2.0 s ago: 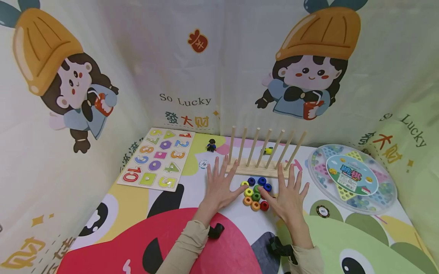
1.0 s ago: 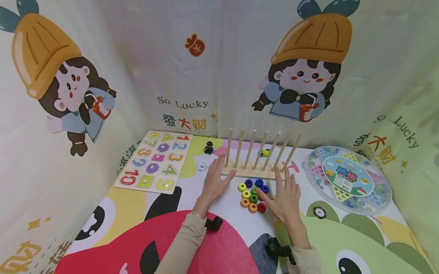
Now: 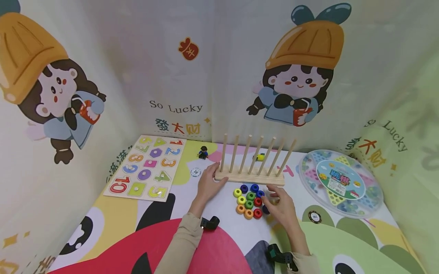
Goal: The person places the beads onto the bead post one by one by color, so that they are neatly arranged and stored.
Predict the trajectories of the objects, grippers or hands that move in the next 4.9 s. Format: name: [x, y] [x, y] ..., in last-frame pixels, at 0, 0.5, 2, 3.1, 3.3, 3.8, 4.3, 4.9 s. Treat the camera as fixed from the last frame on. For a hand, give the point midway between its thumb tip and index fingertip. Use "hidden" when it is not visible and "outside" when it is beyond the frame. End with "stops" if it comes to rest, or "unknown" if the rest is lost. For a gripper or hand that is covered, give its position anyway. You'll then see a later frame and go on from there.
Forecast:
blue bead: [260, 194] [260, 194] [262, 186] [232, 141] [231, 133] [228, 133] [221, 169] [221, 169]
right hand: [265, 194] [260, 195] [261, 186] [231, 140] [229, 132] [225, 130] [229, 132] [251, 162]

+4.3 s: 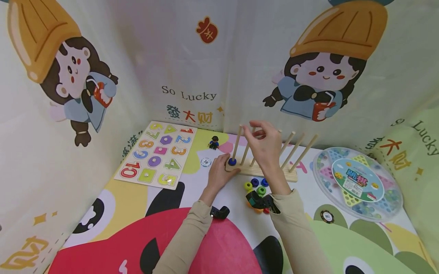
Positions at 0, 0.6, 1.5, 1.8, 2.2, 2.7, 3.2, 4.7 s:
blue bead: [264, 182] [264, 182] [264, 182] [266, 181] [265, 181] [261, 173] [253, 165] [243, 124]
right hand: [247, 125] [267, 158] [268, 179] [268, 182] [267, 182] [262, 173] [254, 166] [245, 122]

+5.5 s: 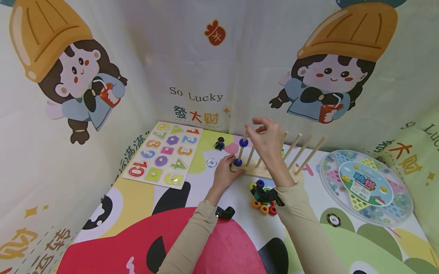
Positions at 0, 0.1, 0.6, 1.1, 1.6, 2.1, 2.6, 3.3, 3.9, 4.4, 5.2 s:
dark purple bead: [260, 183] [260, 183] [260, 183] [260, 183] [260, 183] [260, 183] [260, 182] [263, 162] [266, 148] [267, 140] [264, 125]
right hand: [250, 123] [250, 123] [254, 132] [260, 152] [262, 168] [262, 182] [261, 184] [264, 164] [266, 150] [268, 141] [265, 126]

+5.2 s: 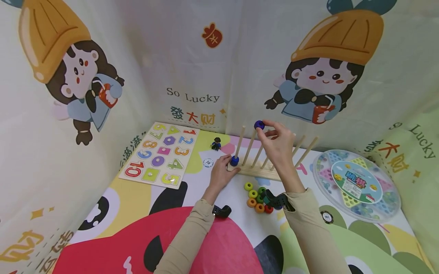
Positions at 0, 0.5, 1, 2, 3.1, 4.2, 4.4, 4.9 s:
dark purple bead: [259, 126] [244, 164] stops
dark purple bead: [277, 204] [277, 204] [277, 204] [277, 204] [279, 198] [256, 155] [257, 149] [259, 128]
right hand: [261, 126] [259, 125] [265, 131] [272, 178] [280, 201] [258, 157] [258, 150] [261, 129]

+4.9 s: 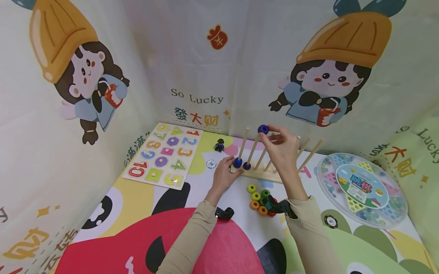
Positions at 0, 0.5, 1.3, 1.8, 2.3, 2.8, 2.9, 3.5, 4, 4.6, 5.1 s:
dark purple bead: [263, 129] [248, 162] stops
yellow bead: [251, 188] [251, 188] [251, 188] [251, 188] [251, 188] [252, 188] [252, 188] [258, 177] [262, 167] [269, 151] [276, 135]
right hand: [265, 131] [262, 129] [263, 154] [259, 175] [252, 184] [251, 188] [251, 188] [257, 179] [262, 169] [272, 152] [279, 135]

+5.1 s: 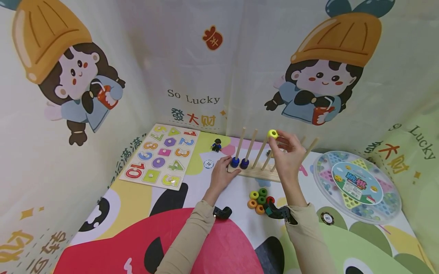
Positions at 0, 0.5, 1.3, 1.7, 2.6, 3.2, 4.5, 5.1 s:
yellow bead: [272, 134] [270, 129] [254, 167] stops
yellow bead: [254, 195] [254, 195] [254, 195] [254, 195] [254, 195] [253, 192] [264, 155] [271, 133]
right hand: [275, 134] [272, 128] [272, 152] [268, 168] [256, 192] [253, 193] [265, 157] [273, 133]

